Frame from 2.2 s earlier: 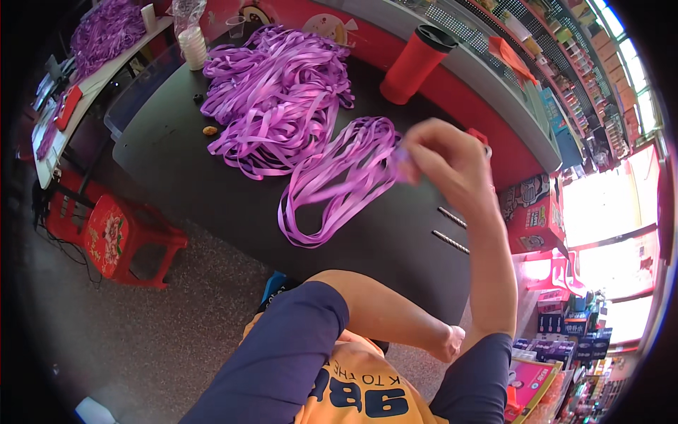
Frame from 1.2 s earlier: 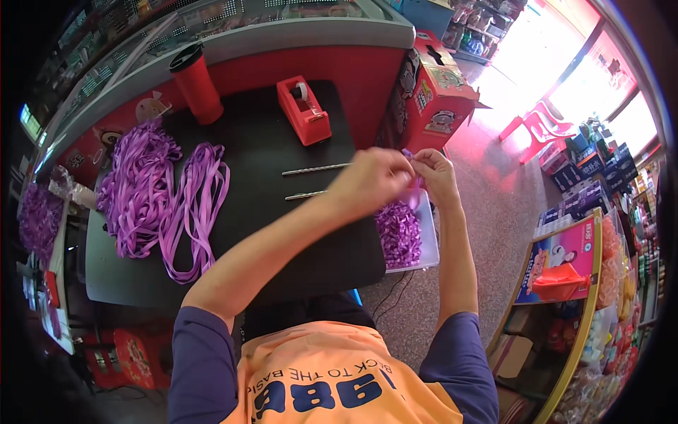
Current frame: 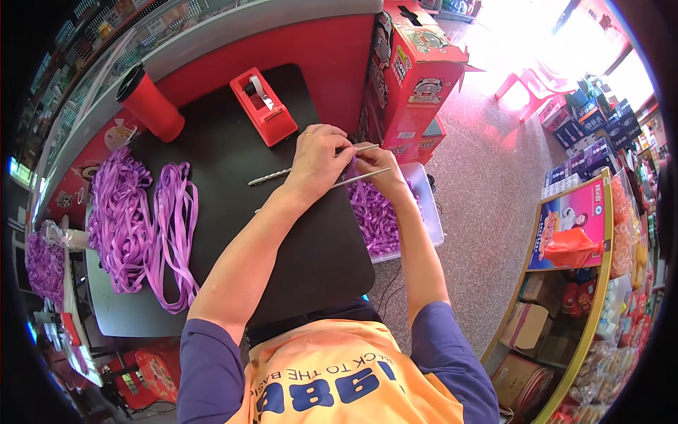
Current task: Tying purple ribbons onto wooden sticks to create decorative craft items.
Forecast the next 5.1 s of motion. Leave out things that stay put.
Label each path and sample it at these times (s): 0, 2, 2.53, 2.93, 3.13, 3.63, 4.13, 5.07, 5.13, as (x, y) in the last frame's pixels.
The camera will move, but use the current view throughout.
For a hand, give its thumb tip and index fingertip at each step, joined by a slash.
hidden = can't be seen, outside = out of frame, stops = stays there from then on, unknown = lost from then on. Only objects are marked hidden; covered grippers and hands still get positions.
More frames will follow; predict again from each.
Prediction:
purple ribbon: (353, 172) (360, 172) (349, 182) (349, 181) (349, 186) (358, 205) (376, 224) (335, 111) (340, 122)
right hand: (352, 161)/(348, 151) (376, 191)/(371, 188) (350, 205)/(353, 205) (354, 213)/(355, 211) (349, 221)/(352, 214) (369, 266)/(370, 258) (404, 299)/(401, 293) (334, 24)/(313, 48) (333, 43)/(319, 64)

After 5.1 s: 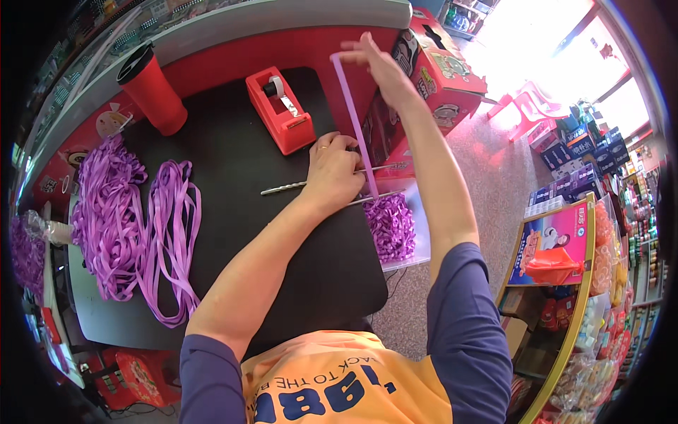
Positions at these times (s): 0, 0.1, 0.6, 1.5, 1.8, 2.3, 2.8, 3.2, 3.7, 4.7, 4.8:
purple ribbon: (355, 125) (356, 135) (369, 184) (371, 183) (369, 158) (373, 182) (388, 187) (371, 180) (371, 180) (380, 178) (379, 177)
left hand: (355, 176)/(358, 168) (356, 176)/(357, 168) (357, 171)/(362, 164) (357, 170)/(361, 165) (358, 172)/(358, 167) (358, 168)/(362, 163) (379, 178)/(377, 169) (381, 187)/(400, 187) (369, 188)/(378, 182) (389, 188)/(403, 181) (388, 187)/(398, 182)
right hand: (369, 36)/(339, 55) (359, 54)/(338, 72) (362, 209)/(358, 195) (479, 205)/(414, 196) (398, 101)/(364, 119) (391, 207)/(375, 202) (405, 171)/(381, 191) (405, 170)/(380, 193) (400, 131)/(388, 126) (306, 83)/(311, 89) (308, 79)/(311, 84)

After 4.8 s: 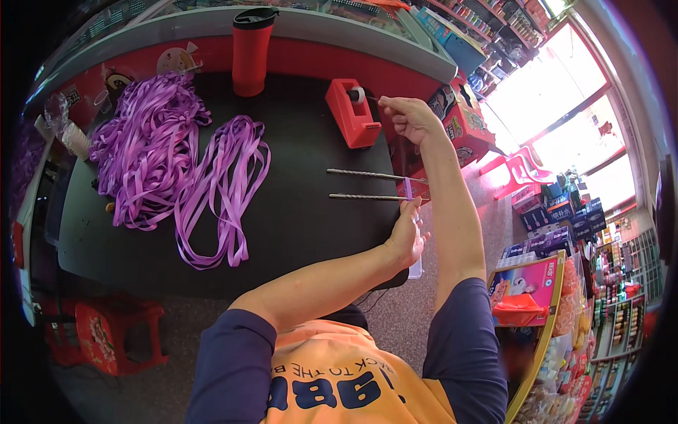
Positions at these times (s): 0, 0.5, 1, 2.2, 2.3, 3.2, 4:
piece of clear tape: hidden (370, 120) (373, 136) (427, 217) (430, 217) (404, 191) hidden
left hand: (417, 196)/(417, 198) (416, 197)/(423, 198) (415, 199)/(424, 199) (429, 219)/(409, 198) (428, 219)/(409, 197) (431, 221)/(407, 197) (428, 225)/(409, 199)
right hand: (382, 99)/(381, 104) (378, 128)/(378, 134) (379, 135)/(378, 140) (434, 222)/(432, 220) (438, 219)/(437, 219) (406, 190)/(410, 192) (398, 192)/(386, 189)

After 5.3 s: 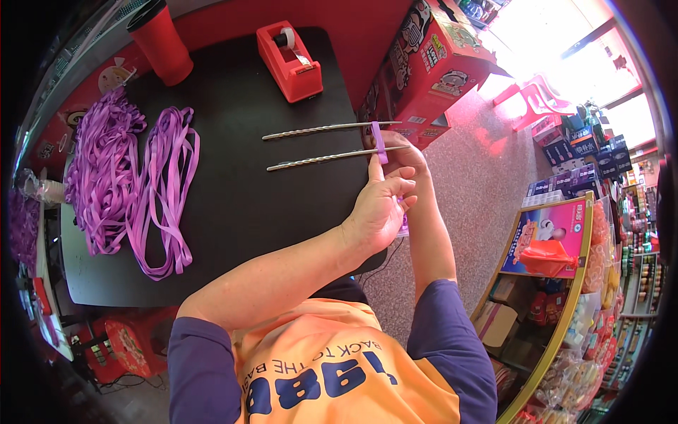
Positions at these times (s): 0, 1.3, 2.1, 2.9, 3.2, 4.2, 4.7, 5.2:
left hand: (410, 183)/(386, 149) (375, 152)/(408, 151) (389, 163)/(395, 156) (392, 170)/(393, 151) (391, 168)/(394, 150) (395, 172)/(391, 154) (395, 172)/(394, 156) (390, 170)/(394, 160)
right hand: (380, 133)/(373, 136) (385, 164)/(388, 160) (421, 145)/(416, 141) (381, 138)/(369, 139) (382, 135)/(375, 138) (397, 126)/(389, 134) (381, 134)/(377, 139) (368, 139)/(358, 135)

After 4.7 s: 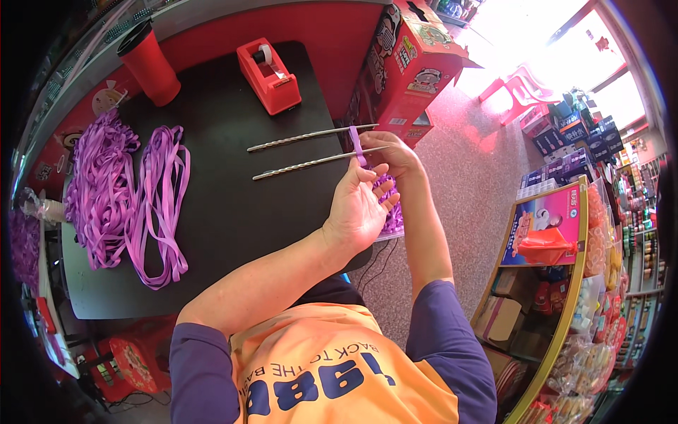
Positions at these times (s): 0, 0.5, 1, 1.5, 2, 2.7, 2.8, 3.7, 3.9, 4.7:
left hand: (374, 171)/(373, 157) (369, 170)/(374, 160) (384, 178)/(377, 153) (385, 181)/(375, 150) (384, 181)/(371, 150) (383, 181)/(373, 149) (384, 181)/(373, 149) (398, 204)/(399, 185) (384, 252)/(406, 225) (149, 341)/(148, 311)
right hand: (361, 138)/(358, 143) (349, 144)/(339, 141) (399, 131)/(396, 132) (349, 137)/(349, 133) (369, 141)/(366, 143) (365, 138)/(367, 145) (364, 139)/(367, 146) (367, 117)/(376, 122) (352, 127)/(350, 123) (409, 147)/(410, 153)

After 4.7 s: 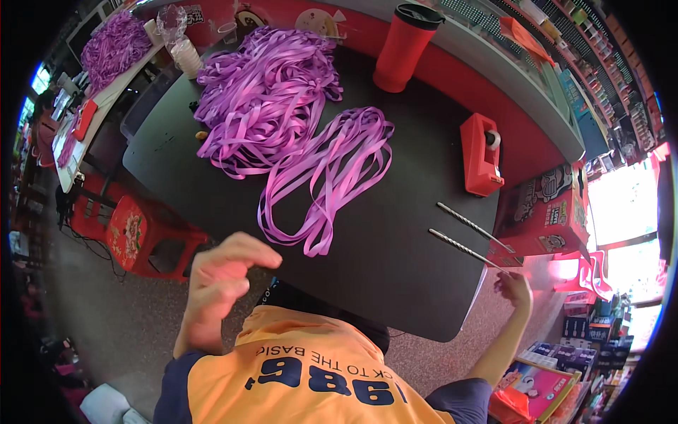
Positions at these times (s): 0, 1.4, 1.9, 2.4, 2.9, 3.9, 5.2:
purple ribbon: hidden (356, 70) (454, 174) (459, 290) (485, 310) (493, 248) (463, 246)
left hand: (245, 287)/(271, 261) outside (447, 121)/(447, 124) (522, 298)/(507, 303) (519, 321)/(509, 321) (502, 235)/(502, 229) (495, 240)/(494, 236)
right hand: (502, 274)/(498, 278) (495, 321)/(495, 312) (484, 312)/(486, 299) (537, 304)/(533, 297) (511, 327)/(509, 311) (490, 249)/(483, 242) (440, 265)/(439, 262)

